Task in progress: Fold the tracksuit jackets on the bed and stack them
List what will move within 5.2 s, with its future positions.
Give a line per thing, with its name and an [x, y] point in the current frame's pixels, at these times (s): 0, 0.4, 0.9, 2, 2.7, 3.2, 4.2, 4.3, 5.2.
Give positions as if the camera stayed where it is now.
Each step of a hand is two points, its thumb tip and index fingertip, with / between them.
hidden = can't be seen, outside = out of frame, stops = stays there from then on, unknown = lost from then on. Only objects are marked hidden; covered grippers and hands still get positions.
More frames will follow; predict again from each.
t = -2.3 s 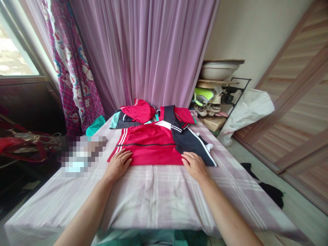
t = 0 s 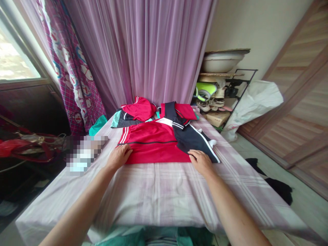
red, navy and white tracksuit jacket: [162, 142] [162, 142] [162, 142] [161, 143] [162, 142] [162, 142] [162, 141] [162, 141] [154, 144]
left hand: [131, 149]/[131, 151] [130, 158]/[131, 159] [130, 161]/[134, 160] [129, 165]/[133, 164] [121, 159]/[134, 156] [124, 153]/[134, 148] [127, 149]/[128, 148] [126, 145]/[126, 146] [127, 159]/[128, 162]
right hand: [191, 155]/[187, 153] [191, 155]/[187, 153] [178, 148]/[172, 144] [178, 152]/[175, 154] [179, 150]/[176, 151] [180, 147]/[178, 148] [183, 147]/[180, 147] [182, 146]/[179, 147] [144, 128]/[143, 122]

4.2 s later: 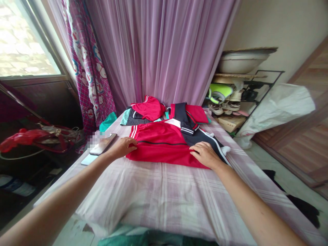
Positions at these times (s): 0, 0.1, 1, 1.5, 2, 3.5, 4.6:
red, navy and white tracksuit jacket: [171, 143] [170, 142] [162, 145] [166, 145] [163, 138] [166, 141] [170, 146]
left hand: [136, 147]/[136, 147] [135, 144]/[134, 144] [135, 157]/[136, 161] unknown
right hand: [192, 151]/[189, 151] [192, 150]/[189, 150] [153, 127]/[152, 122] [159, 114]/[158, 113] [162, 151]/[161, 152] [201, 164]/[192, 163] [199, 117]/[200, 117]

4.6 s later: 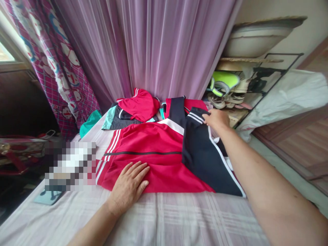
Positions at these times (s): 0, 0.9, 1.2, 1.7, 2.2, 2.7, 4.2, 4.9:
left hand: [147, 182]/[151, 168] [125, 172]/[129, 164] [101, 170]/[98, 167] [94, 158]/[95, 155] [97, 170]/[94, 156] [146, 182]/[146, 166] [110, 172]/[110, 161] [110, 172]/[110, 162]
right hand: [202, 117]/[204, 117] [191, 176]/[189, 163] [193, 175]/[189, 164] [194, 175]/[190, 165] [194, 176]/[190, 164] [158, 188]/[157, 170] [206, 176]/[204, 165] [205, 175]/[203, 165]

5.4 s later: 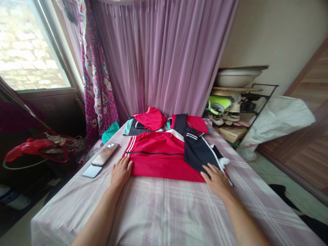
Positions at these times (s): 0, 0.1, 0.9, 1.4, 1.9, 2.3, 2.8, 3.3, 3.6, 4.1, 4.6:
left hand: [130, 162]/[130, 157] [131, 162]/[130, 157] [129, 164]/[129, 158] [130, 164]/[130, 158] [127, 158]/[128, 153] [136, 164]/[136, 154] [140, 148]/[143, 149] [127, 166]/[132, 163] [146, 154]/[146, 148] [150, 161]/[149, 155] [150, 161]/[150, 156]
right hand: [203, 172]/[202, 166] [203, 169]/[201, 163] [190, 139]/[191, 138] [188, 134]/[187, 135] [135, 150]/[135, 148] [180, 160]/[173, 152] [214, 163]/[209, 161] [223, 175]/[213, 172] [174, 155]/[171, 149] [183, 164]/[184, 156] [181, 160]/[181, 151]

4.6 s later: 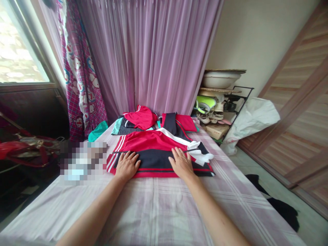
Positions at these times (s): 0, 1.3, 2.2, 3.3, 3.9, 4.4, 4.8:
left hand: [140, 160]/[140, 156] [140, 155]/[136, 147] [135, 164]/[134, 154] [135, 164]/[134, 158] stops
right hand: [170, 158]/[171, 149] [180, 164]/[178, 156] [184, 162]/[181, 158] [201, 160]/[196, 159] [201, 160]/[201, 161] [201, 160]/[199, 157] [177, 167]/[173, 160]

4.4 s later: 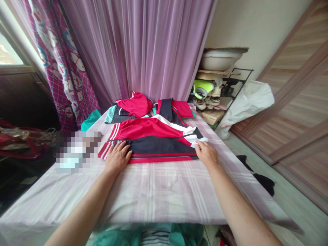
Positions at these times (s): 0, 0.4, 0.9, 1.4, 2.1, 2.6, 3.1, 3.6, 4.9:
left hand: [131, 151]/[131, 146] [131, 151]/[130, 146] [131, 151]/[131, 146] [131, 151]/[130, 146] [147, 152]/[146, 145] [129, 148]/[127, 141] [123, 148]/[123, 142] [123, 148]/[123, 142] [142, 142]/[141, 144]
right hand: [196, 144]/[194, 142] [173, 151]/[169, 145] [176, 146]/[173, 142] [168, 147]/[165, 143] [169, 147]/[167, 143] [169, 147]/[167, 143] [162, 149]/[159, 146] [167, 146]/[167, 141] [174, 137]/[173, 136]

